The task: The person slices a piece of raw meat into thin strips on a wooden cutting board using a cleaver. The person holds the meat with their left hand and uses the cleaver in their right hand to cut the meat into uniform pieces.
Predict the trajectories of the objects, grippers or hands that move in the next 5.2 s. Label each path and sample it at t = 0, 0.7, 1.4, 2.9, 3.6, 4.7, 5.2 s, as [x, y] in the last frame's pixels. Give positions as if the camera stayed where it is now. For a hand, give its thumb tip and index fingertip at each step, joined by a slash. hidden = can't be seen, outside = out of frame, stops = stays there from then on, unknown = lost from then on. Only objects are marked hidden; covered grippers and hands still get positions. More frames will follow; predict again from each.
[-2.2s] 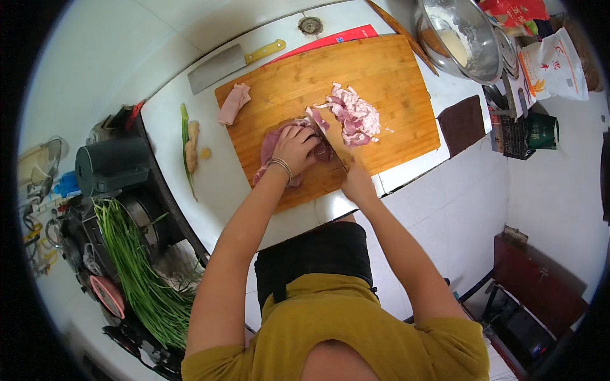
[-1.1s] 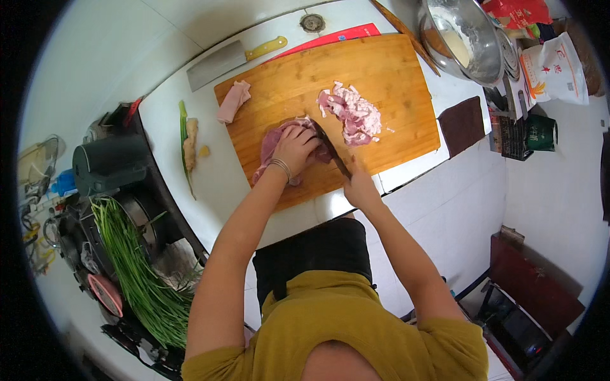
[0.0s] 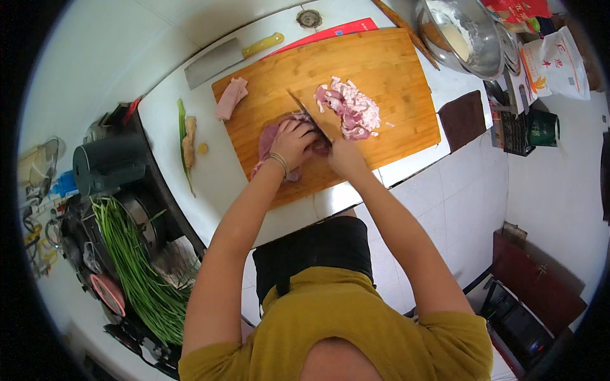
dark-handled cleaver: [315, 126] [310, 117] [330, 140] [335, 106] [315, 127] [320, 135] [305, 110]
right hand: [333, 155]/[333, 149] [328, 152]/[331, 136] [347, 171]/[351, 156] [345, 131]/[352, 133] [334, 155]/[336, 153] [327, 150]/[334, 148] [317, 130]/[320, 128]

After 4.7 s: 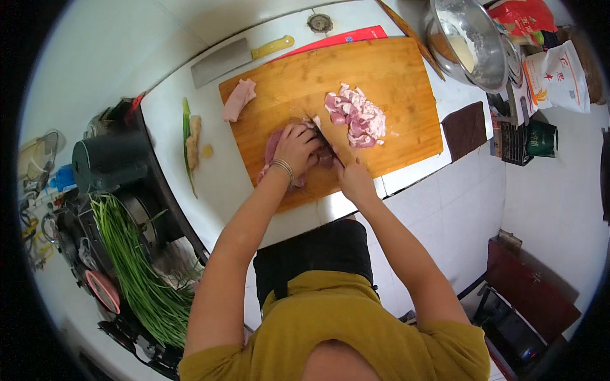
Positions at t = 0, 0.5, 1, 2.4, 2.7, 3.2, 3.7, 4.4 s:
dark-handled cleaver: [326, 142] [311, 116] [334, 95] [320, 133] [336, 157] [336, 144] [327, 145] [333, 153]
left hand: [313, 155]/[318, 144] [314, 155]/[317, 145] [312, 158]/[319, 144] [318, 160]/[326, 149] stops
right hand: [333, 157]/[339, 155] [323, 136]/[325, 134] [343, 113]/[349, 123] [334, 157]/[342, 151] [345, 180]/[350, 178] [345, 169]/[351, 169] [334, 166]/[340, 165] [339, 175]/[343, 173]

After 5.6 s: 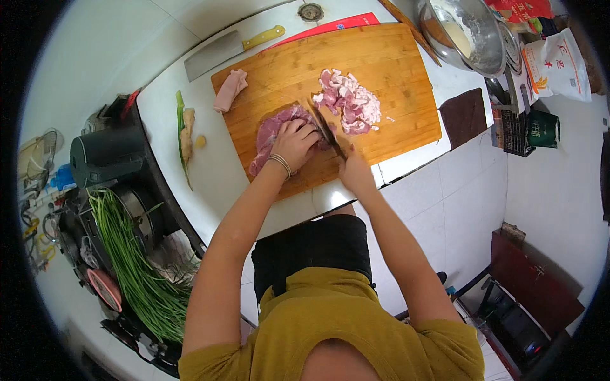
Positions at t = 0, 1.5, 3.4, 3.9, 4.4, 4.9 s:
dark-handled cleaver: [329, 133] [329, 149] [324, 137] [311, 117] [301, 108] [315, 123]
right hand: [340, 155]/[343, 138] [339, 170]/[339, 166] [335, 159]/[341, 155] [330, 148]/[333, 145] [324, 138]/[325, 125] [329, 144]/[329, 133]

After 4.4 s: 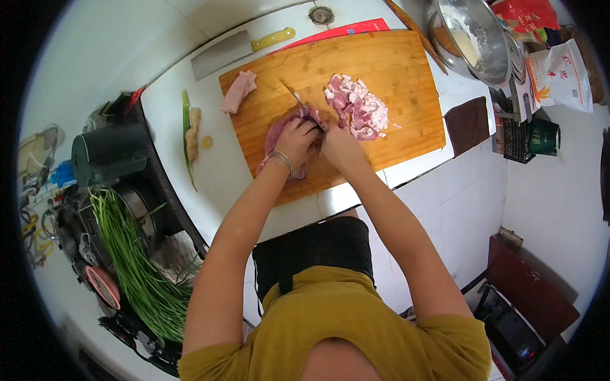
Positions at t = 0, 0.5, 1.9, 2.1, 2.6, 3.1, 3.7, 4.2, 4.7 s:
dark-handled cleaver: [308, 111] [322, 127] [324, 127] [314, 80] [333, 141] [338, 146] [336, 143] [331, 140] [338, 159]
left hand: [314, 147]/[320, 136] [313, 147]/[316, 135] [311, 149]/[315, 139] [310, 150]/[316, 137] [315, 150]/[324, 141] [316, 150]/[323, 140] [320, 154]/[325, 148] [317, 149]/[324, 143] [317, 145]/[323, 140]
right hand: [330, 143]/[331, 129] [335, 149]/[335, 138] [341, 153]/[344, 138] [327, 105]/[336, 104] [346, 168]/[353, 165] [354, 173]/[355, 163] [348, 170]/[355, 168] [344, 164]/[346, 159] [348, 181]/[349, 175]

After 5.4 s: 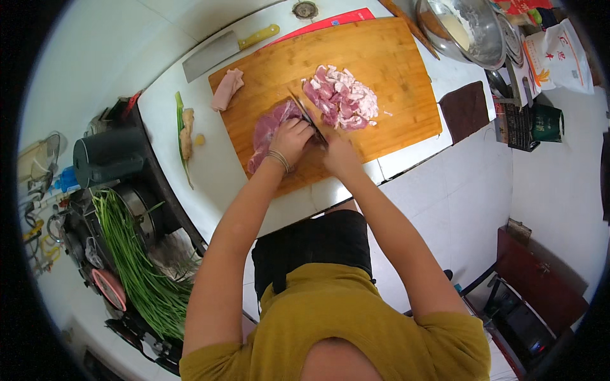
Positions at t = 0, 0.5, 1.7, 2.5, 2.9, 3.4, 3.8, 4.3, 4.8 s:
dark-handled cleaver: [312, 123] [328, 104] [307, 114] [298, 105] [299, 104] [318, 88] [357, 107] [361, 112] [374, 124]
left hand: [306, 140]/[311, 133] [306, 142]/[310, 136] [307, 140]/[310, 132] [308, 142]/[311, 133] [307, 142]/[311, 134] [307, 145]/[312, 133] [330, 167]/[336, 164] [330, 102]/[330, 90] [307, 89]/[299, 82]
right hand: [327, 151]/[329, 144] [337, 132]/[343, 130] [325, 150]/[326, 146] [318, 138]/[323, 131] [320, 136]/[323, 127] [327, 115]/[332, 112] [358, 133]/[359, 134] [356, 145]/[358, 151] [373, 150]/[378, 152]

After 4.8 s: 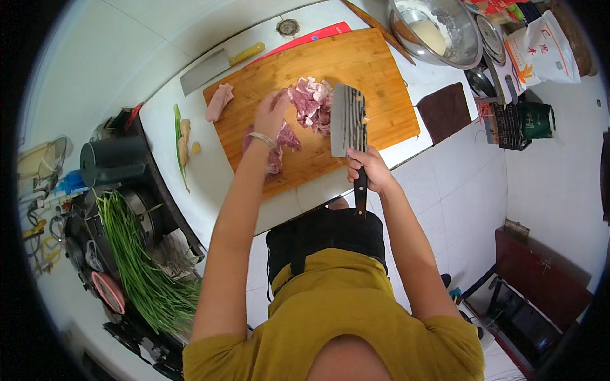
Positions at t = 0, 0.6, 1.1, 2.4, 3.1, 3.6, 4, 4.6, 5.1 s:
dark-handled cleaver: [349, 127] [350, 136] [360, 140] [298, 128] [311, 145] [294, 128] [300, 132] [416, 97] [402, 95]
left hand: [288, 99]/[283, 93] [271, 149]/[256, 133] [277, 142]/[272, 128] [297, 147]/[302, 140] [295, 151]/[302, 143] [296, 150]/[302, 144] [294, 151]/[298, 143] [235, 153]/[224, 156] [226, 152]/[223, 160]
right hand: [349, 150]/[354, 152] [353, 165]/[355, 162] [364, 168]/[364, 165] [320, 153]/[324, 149] [325, 165]/[329, 160] [317, 154]/[320, 150] [321, 157]/[325, 152] [415, 122]/[420, 119] [411, 120]/[413, 115]

